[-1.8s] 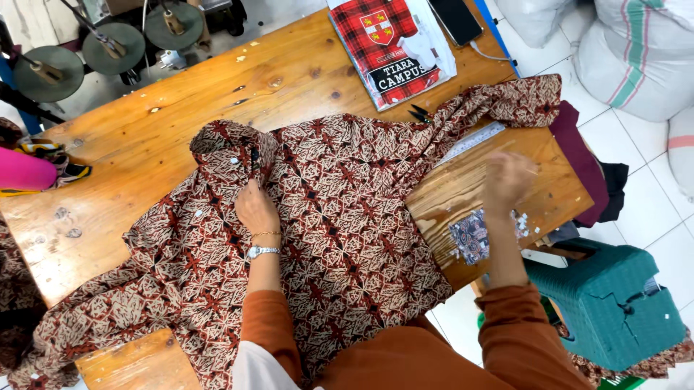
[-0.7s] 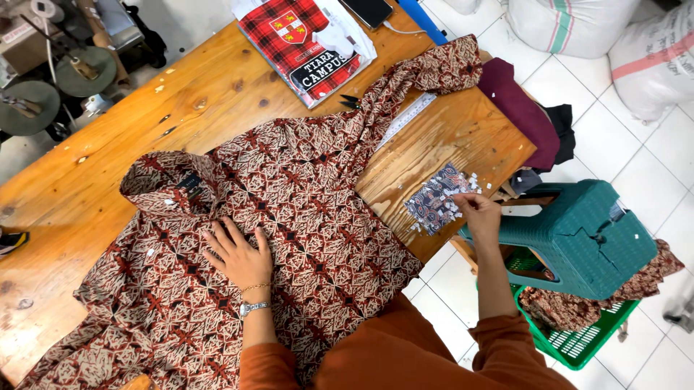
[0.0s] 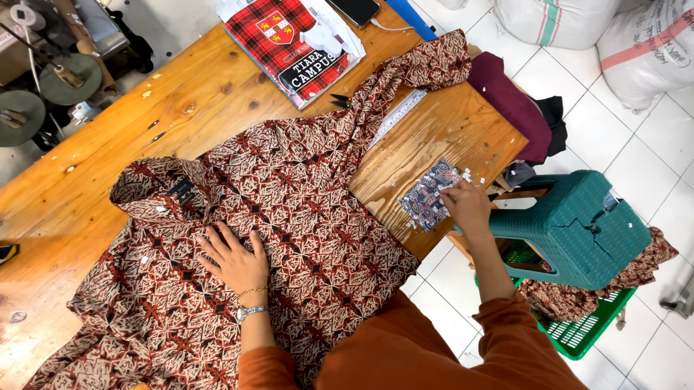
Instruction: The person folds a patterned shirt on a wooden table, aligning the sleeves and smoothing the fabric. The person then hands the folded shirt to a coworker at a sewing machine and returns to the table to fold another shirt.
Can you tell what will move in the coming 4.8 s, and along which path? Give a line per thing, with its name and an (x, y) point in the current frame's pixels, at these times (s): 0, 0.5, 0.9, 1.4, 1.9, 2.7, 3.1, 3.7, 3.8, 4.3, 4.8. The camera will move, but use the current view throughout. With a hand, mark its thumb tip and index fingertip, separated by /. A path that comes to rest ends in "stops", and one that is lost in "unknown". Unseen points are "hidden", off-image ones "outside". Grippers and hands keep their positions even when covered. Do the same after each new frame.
red and cream batik shirt: (249, 257) (249, 257) (249, 257) (249, 257) (249, 257) (249, 257) (249, 257) (250, 265) (248, 265) (254, 281) (256, 303)
black thread snips: (340, 101) (340, 101) (340, 101) (340, 101) (340, 101) (345, 102) (327, 139) (297, 204) (291, 194) (344, 226) (346, 221)
left hand: (252, 231)/(217, 220) (251, 231)/(218, 221) (252, 231)/(218, 221) (252, 230)/(218, 221) (250, 231)/(217, 221) (249, 234)/(223, 224) (311, 221)/(298, 215) (308, 244)/(303, 218) (289, 232)/(284, 215) (320, 229)/(329, 218) (326, 250)/(328, 243)
right hand: (441, 196)/(442, 192) (457, 189)/(462, 188) (452, 194)/(450, 189) (446, 189)/(454, 185) (369, 165)/(374, 145) (348, 108)/(349, 88) (350, 72)/(343, 76) (314, 207)/(300, 190) (302, 211)/(291, 193) (340, 226)/(345, 213) (342, 231)/(335, 205)

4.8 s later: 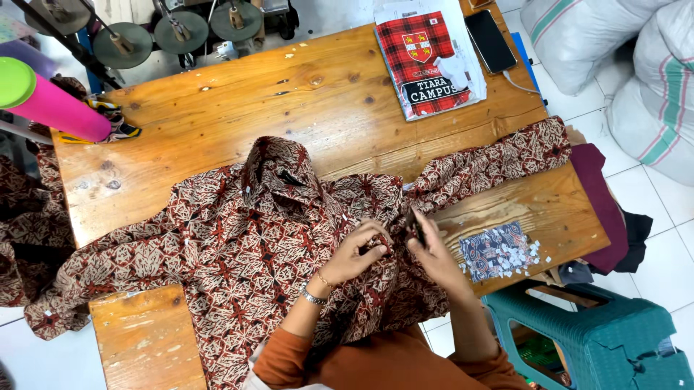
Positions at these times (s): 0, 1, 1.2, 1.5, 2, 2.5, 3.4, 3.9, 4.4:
red and cream batik shirt: (304, 265) (301, 266) (302, 266) (302, 266) (307, 259) (302, 239) (299, 237) (307, 237) (311, 238)
black thread snips: (418, 231) (401, 250) (403, 249) (406, 249) hidden hidden (457, 101) stops
left hand: (386, 249)/(389, 243) (385, 253)/(384, 248) (387, 253)/(382, 248) (389, 253)/(383, 248) (302, 213)/(279, 204) (309, 189)/(301, 179) (294, 240)/(288, 213) (276, 195)/(273, 180) (301, 205)/(296, 191)
right hand: (405, 240)/(407, 215) (392, 254)/(391, 238) (394, 252)/(393, 238) (394, 251)/(393, 239) (436, 174)/(445, 164) (430, 169)/(432, 155) (301, 182)/(293, 162) (281, 179)/(273, 151) (427, 138)/(461, 127)

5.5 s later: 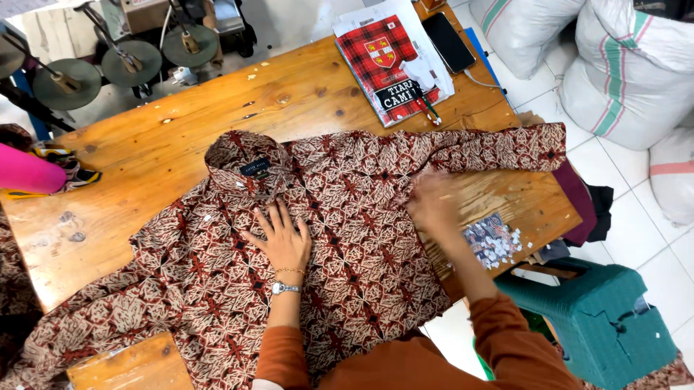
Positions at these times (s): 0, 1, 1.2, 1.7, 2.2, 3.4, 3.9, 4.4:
red and cream batik shirt: (304, 260) (304, 260) (304, 260) (304, 260) (265, 274) (254, 330) (254, 330) (242, 317)
left hand: (298, 222)/(276, 203) (203, 362)/(174, 357) (125, 386)/(109, 383) (187, 342)/(173, 329) (142, 335)/(123, 321) (293, 319)/(282, 298) (343, 298)/(329, 279) (366, 265)/(358, 255)
right hand: (412, 209)/(418, 195) (264, 259)/(272, 220) (262, 258)/(270, 219) (274, 255)/(281, 218) (324, 221)/(333, 189) (341, 314)/(351, 311) (423, 252)/(418, 249) (330, 272)/(312, 268)

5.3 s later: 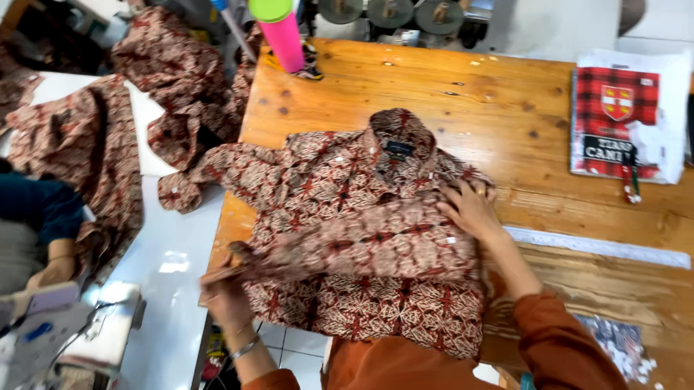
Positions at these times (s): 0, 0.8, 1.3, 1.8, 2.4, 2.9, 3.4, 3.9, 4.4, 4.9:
red and cream batik shirt: (374, 238) (371, 229) (382, 238) (410, 249) (401, 257) (399, 253) stops
left hand: (219, 277)/(221, 274) (221, 238)/(217, 241) (293, 265)/(288, 274) (315, 282)/(309, 284) (310, 281)/(313, 276) (327, 272)/(323, 272) (268, 304)/(263, 293) (314, 282)/(315, 283) (314, 282)/(310, 277) (238, 202)/(238, 197)
right hand: (443, 204)/(451, 188) (444, 175)/(451, 168) (467, 262)/(472, 241) (479, 223)/(491, 198) (351, 260)/(348, 254) (375, 246)/(373, 240) (364, 250)/(365, 240) (352, 292)/(350, 268) (374, 271)/(376, 244) (298, 323)/(305, 273)

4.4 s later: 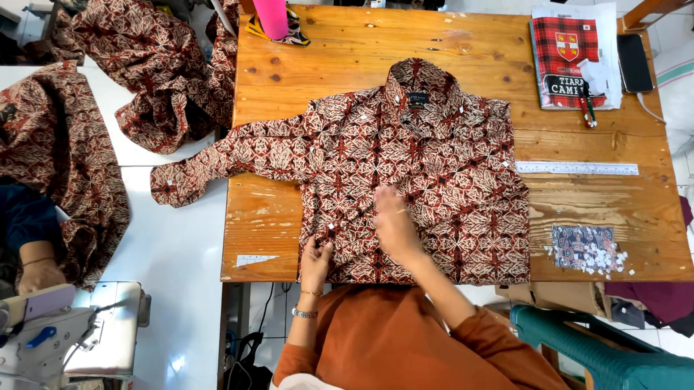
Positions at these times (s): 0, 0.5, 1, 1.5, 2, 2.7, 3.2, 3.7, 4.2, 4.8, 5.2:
red and cream batik shirt: (412, 190) (415, 190) (425, 191) (421, 190) (417, 189) (418, 188) (413, 191) (404, 191) (402, 193) stops
left hand: (330, 243)/(326, 240) (247, 170)/(243, 169) (383, 179)/(384, 158) (343, 246)/(322, 231) (330, 268)/(320, 268) (331, 263)/(311, 252) (322, 261)/(326, 246) (316, 254)/(319, 246) (325, 253)/(317, 244) (316, 242)/(300, 243) (313, 252)/(307, 261)
right hand: (391, 217)/(389, 193) (329, 278)/(328, 229) (369, 276)/(362, 260) (391, 233)/(393, 230) (402, 205)/(397, 189) (347, 246)/(329, 235) (398, 220)/(389, 204) (439, 210)/(439, 215) (380, 243)/(383, 242) (378, 243)/(380, 242) (376, 218)/(372, 197)

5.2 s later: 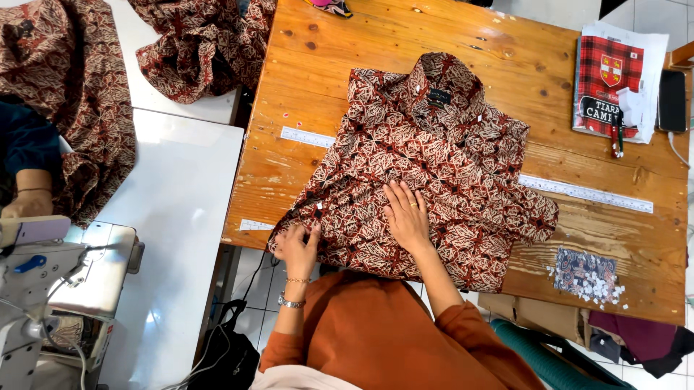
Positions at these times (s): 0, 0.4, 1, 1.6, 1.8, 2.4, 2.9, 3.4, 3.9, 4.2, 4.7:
red and cream batik shirt: (414, 186) (416, 186) (419, 184) (423, 178) (423, 178) (423, 178) (423, 178) (437, 172) (441, 163) (424, 166) (415, 167)
left hand: (317, 229)/(309, 236) (314, 230)/(308, 231) (315, 227)/(305, 226) (329, 235)/(322, 212) (327, 234)/(322, 210) (326, 216)/(318, 192) (327, 216)/(320, 191) (376, 126)/(371, 107) (375, 108)/(370, 85) (366, 105)/(360, 83) (501, 202)/(523, 177)
right hand: (387, 206)/(386, 185) (387, 207)/(387, 186) (363, 223)/(345, 217) (416, 226)/(425, 195) (422, 225)/(428, 196) (412, 191)/(407, 175) (487, 203)/(487, 204) (540, 185)/(546, 177) (524, 191)/(532, 190) (520, 213)/(518, 211) (508, 221)/(504, 219)

